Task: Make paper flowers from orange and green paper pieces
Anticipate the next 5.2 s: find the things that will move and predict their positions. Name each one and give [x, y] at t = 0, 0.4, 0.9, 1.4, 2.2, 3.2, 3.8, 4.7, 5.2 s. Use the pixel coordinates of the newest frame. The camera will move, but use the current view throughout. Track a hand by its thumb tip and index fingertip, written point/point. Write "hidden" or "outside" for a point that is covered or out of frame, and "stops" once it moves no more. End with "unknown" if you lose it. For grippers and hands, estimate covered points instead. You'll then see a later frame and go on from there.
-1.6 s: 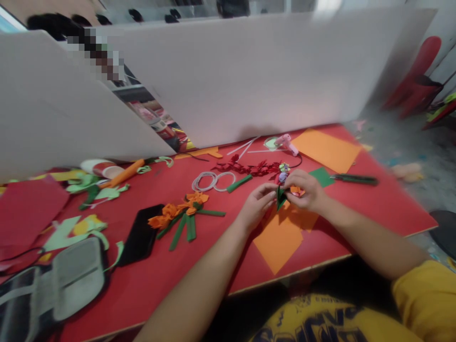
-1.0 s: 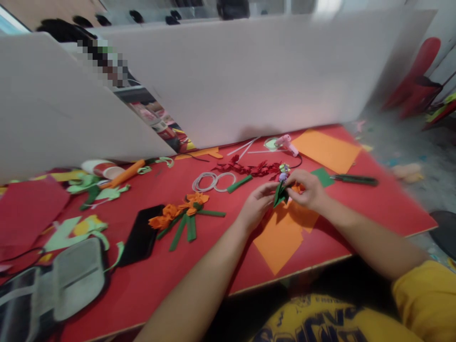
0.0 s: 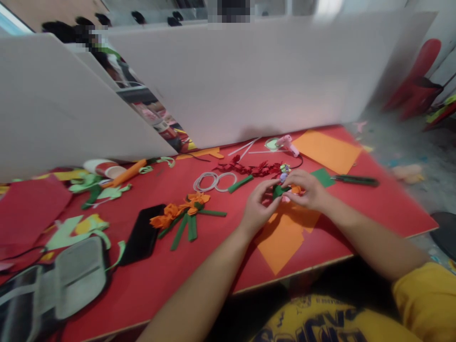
left hand: [281, 197]/[279, 181] [282, 198]/[282, 181] [280, 197]/[281, 180] [281, 197]/[281, 181] [277, 189]/[278, 189] [270, 191]/[272, 184] [279, 201]/[278, 188] [270, 195]/[266, 184] [266, 193]/[265, 189]
right hand: [283, 193]/[283, 190] [289, 190]/[284, 188] [286, 190]/[282, 191] [282, 195]/[279, 184] [280, 189]/[282, 186] [280, 190]/[280, 174] [285, 198]/[283, 184] [312, 177]/[310, 172] [283, 203]/[280, 192]

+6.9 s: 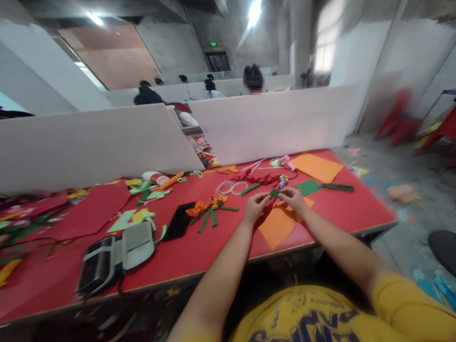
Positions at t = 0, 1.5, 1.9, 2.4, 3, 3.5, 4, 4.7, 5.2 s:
small folded orange paper piece: hidden [292, 189] [277, 188] [276, 186] [274, 188] [275, 187] [273, 187] stops
left hand: [271, 197]/[271, 195] [268, 195]/[267, 196] [275, 189]/[274, 182] [274, 190]/[274, 188] [271, 187]/[272, 186] stops
right hand: [277, 195]/[279, 194] [294, 193]/[294, 189] [280, 189]/[277, 187] [276, 188]/[273, 188] [274, 188]/[276, 186] [276, 185]/[280, 187] [275, 185]/[275, 185] [275, 190]/[277, 184] [276, 188]/[278, 190]

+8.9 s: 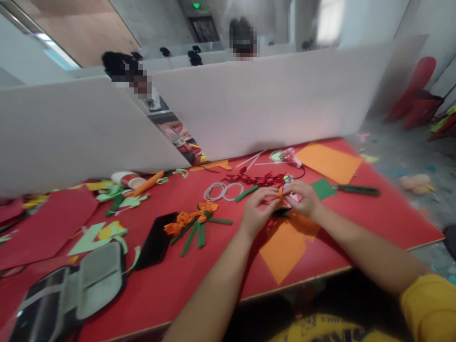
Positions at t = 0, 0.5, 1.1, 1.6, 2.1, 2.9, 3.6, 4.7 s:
left hand: [278, 199]/[279, 196] [276, 198]/[275, 194] [273, 196]/[269, 191] [272, 198]/[270, 189] [274, 199]/[273, 187] [278, 199]/[273, 198] [276, 198]/[274, 195] [278, 200]/[277, 197]

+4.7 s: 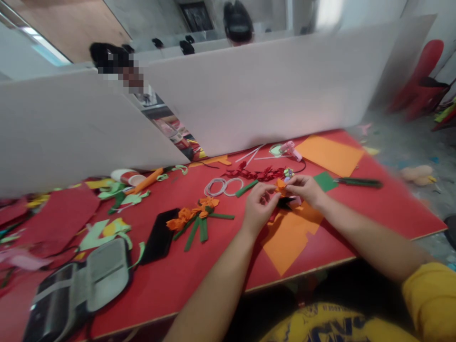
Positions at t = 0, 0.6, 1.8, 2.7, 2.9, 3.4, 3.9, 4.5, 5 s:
small folded orange paper piece: [281, 186] [281, 186] [284, 185] [281, 187] [280, 188] [280, 188] [281, 186] [285, 179] [288, 181]
left hand: [279, 194]/[277, 191] [280, 195]/[280, 195] [284, 195]/[278, 186] [277, 193]/[272, 188] [280, 193]/[273, 185] [279, 191]/[271, 192] [278, 191]/[276, 187] [280, 199]/[280, 188] [285, 201]/[285, 191]
right hand: [285, 188]/[287, 186] [285, 186]/[283, 187] [287, 186]/[287, 182] [285, 188]/[284, 184] [282, 192]/[283, 187] [283, 186]/[284, 182] [284, 187]/[284, 181] [288, 182]/[290, 178] [292, 183]/[291, 179]

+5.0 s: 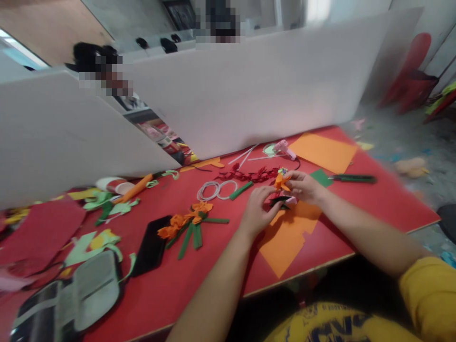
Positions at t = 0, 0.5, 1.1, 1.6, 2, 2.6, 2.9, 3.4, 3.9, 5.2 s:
small folded orange paper piece: [281, 181] [277, 186] [274, 194] [276, 190] [275, 188] [275, 194] stops
left hand: [280, 202]/[279, 192] [272, 200]/[268, 196] [271, 202]/[271, 200] [273, 199]/[270, 202] [274, 196]/[265, 181] [272, 198]/[273, 191] [273, 201]/[280, 193] [273, 197]/[276, 194] [272, 199]/[275, 194] [274, 200]/[278, 196]
right hand: [285, 184]/[285, 179] [280, 187]/[280, 184] [276, 194]/[277, 191] [278, 189]/[279, 188] [279, 190]/[278, 187] [279, 195]/[279, 197] [280, 195]/[279, 196] [279, 195]/[280, 194] stops

